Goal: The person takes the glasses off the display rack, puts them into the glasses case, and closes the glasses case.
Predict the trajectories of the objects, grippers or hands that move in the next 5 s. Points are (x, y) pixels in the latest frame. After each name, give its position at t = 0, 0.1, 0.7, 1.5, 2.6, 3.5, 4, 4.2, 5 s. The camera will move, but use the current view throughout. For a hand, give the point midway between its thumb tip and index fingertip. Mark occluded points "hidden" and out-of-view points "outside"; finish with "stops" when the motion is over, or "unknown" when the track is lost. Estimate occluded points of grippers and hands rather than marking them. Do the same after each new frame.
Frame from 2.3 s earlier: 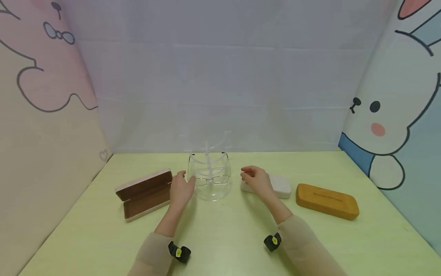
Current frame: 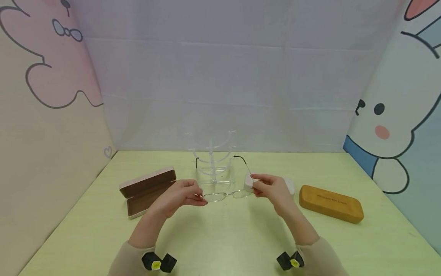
thin metal-framed glasses: hidden (232, 192) (240, 174) (242, 171) (240, 173) (225, 173) (203, 184) (196, 186) (159, 189)

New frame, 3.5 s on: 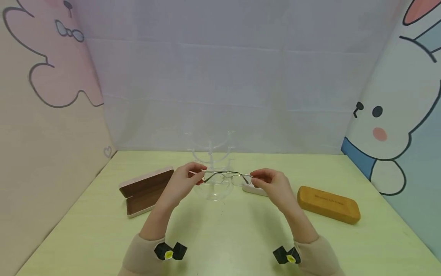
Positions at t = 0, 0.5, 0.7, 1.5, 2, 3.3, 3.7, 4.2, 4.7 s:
thin metal-framed glasses: (228, 176) (207, 187) (199, 189) (162, 191) (155, 192) (155, 197) stops
left hand: (204, 172) (183, 187) (176, 190) (142, 196) (133, 199) (120, 188) (124, 185) (126, 191) unknown
right hand: (250, 178) (227, 186) (218, 187) (184, 186) (174, 184) (171, 175) (167, 170) (170, 178) unknown

